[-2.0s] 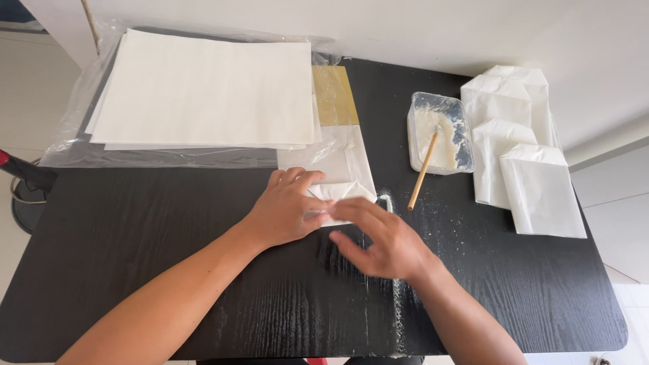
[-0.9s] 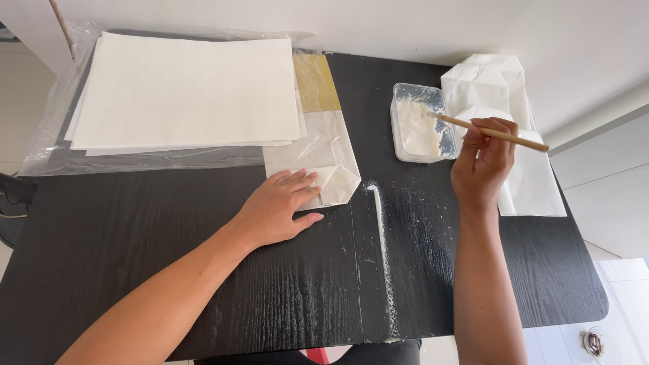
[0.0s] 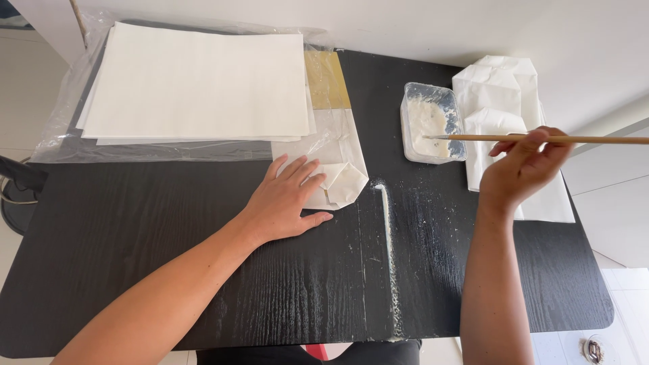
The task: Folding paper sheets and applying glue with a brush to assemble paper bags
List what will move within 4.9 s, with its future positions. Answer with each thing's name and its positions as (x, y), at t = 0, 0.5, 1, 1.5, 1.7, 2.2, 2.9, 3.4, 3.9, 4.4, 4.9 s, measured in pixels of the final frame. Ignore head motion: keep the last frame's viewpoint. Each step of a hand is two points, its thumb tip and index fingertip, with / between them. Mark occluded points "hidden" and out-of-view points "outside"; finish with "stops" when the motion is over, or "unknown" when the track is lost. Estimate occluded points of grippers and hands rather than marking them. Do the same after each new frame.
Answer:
wooden glue brush: (527, 139) (463, 146) (419, 164) (437, 174) (417, 176) (449, 169) (434, 169) (434, 163) (434, 159) (421, 155) (448, 182)
left hand: (330, 217)/(323, 178) (326, 225)/(312, 217) (330, 230)/(322, 180) (334, 239)/(322, 176) (337, 242)/(323, 177) (319, 195)/(320, 174) (312, 193)/(319, 174) stops
right hand: (546, 132)/(534, 137) (470, 139)/(461, 141) (408, 170)/(400, 172) (425, 181)/(416, 178) (400, 186)/(393, 187) (448, 177)/(427, 174) (432, 173)/(414, 175) (438, 166)/(419, 169) (441, 161)/(422, 167) (422, 147)/(414, 155) (432, 186)/(420, 181)

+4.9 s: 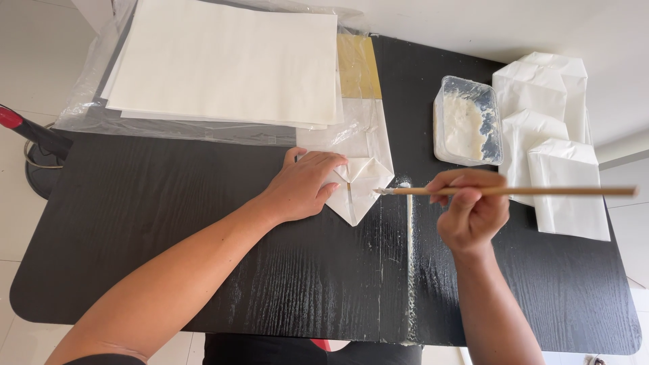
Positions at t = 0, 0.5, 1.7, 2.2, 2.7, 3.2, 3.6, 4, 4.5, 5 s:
wooden glue brush: (495, 191) (483, 189) (487, 192) (479, 189) (462, 187) (443, 184) (449, 185) (460, 181) stops
left hand: (334, 185)/(343, 166) (333, 180)/(343, 168) (331, 179)/(342, 167) (330, 176)/(342, 167) stops
right hand: (470, 192)/(454, 184) (473, 196)/(443, 195) (470, 197)/(442, 190) (471, 192)/(441, 190) (453, 188)/(428, 189) (441, 185)/(415, 191) (449, 188)/(423, 188) (458, 187)/(431, 190) stops

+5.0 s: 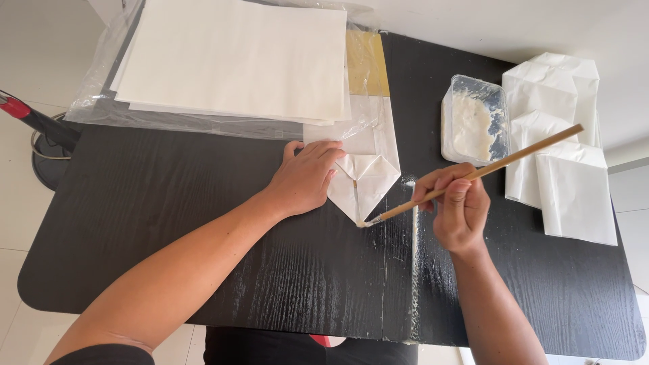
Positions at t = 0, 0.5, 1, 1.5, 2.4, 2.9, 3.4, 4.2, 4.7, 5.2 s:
wooden glue brush: (467, 179) (470, 180) (478, 180) (492, 181) (497, 180) (496, 177) (498, 173) (561, 151) (510, 159) (469, 159)
left hand: (331, 170)/(342, 159) (331, 171)/(342, 160) (331, 171)/(342, 159) (332, 171)/(342, 159) (331, 171)/(342, 160) (331, 171)/(342, 159) (332, 171)/(343, 159) (352, 227)/(353, 162) (341, 201)/(366, 161) (351, 196)/(353, 158)
right hand: (467, 182)/(438, 189) (466, 185)/(437, 191) (476, 184)/(445, 188) (498, 187)/(463, 187) (500, 185)/(462, 182) (474, 176)/(455, 178) (482, 170)/(459, 171) (567, 144)/(542, 135) (500, 141)/(505, 133) (519, 246)/(524, 178)

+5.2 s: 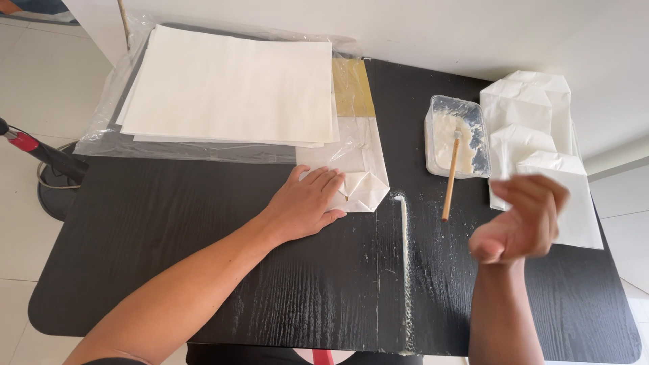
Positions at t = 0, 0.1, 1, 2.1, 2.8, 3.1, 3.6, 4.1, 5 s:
white folded paper bag: (344, 165) (343, 164) (336, 177) (334, 195) (333, 210) (334, 218) (332, 228) (325, 255) (325, 258)
yellow template board: (351, 88) (351, 88) (351, 88) (349, 115) (346, 127) (346, 134) (346, 143) (347, 158) (360, 153)
left hand: (343, 213)/(343, 177) (343, 212)/(343, 175) (339, 202)/(340, 181) (349, 243)/(341, 185) (347, 223)/(304, 154) (333, 193)/(302, 145) (334, 180)/(295, 141) (326, 181)/(291, 155) (317, 172)/(319, 152)
right hand: (493, 254)/(496, 191) (465, 263)/(475, 224) (350, 220)/(356, 188) (344, 243)/(375, 177) (347, 242)/(380, 171) (346, 255)/(376, 175) (365, 200)/(395, 163) (369, 204)/(388, 176) (380, 194)/(423, 150)

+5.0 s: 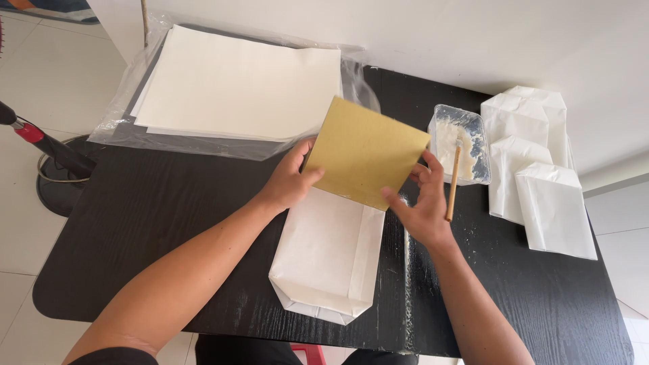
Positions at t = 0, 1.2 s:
yellow template board: (365, 154) (333, 246)
left hand: (324, 169)/(326, 150) (349, 236)/(342, 175)
right hand: (383, 194)/(426, 153) (371, 205)/(379, 174)

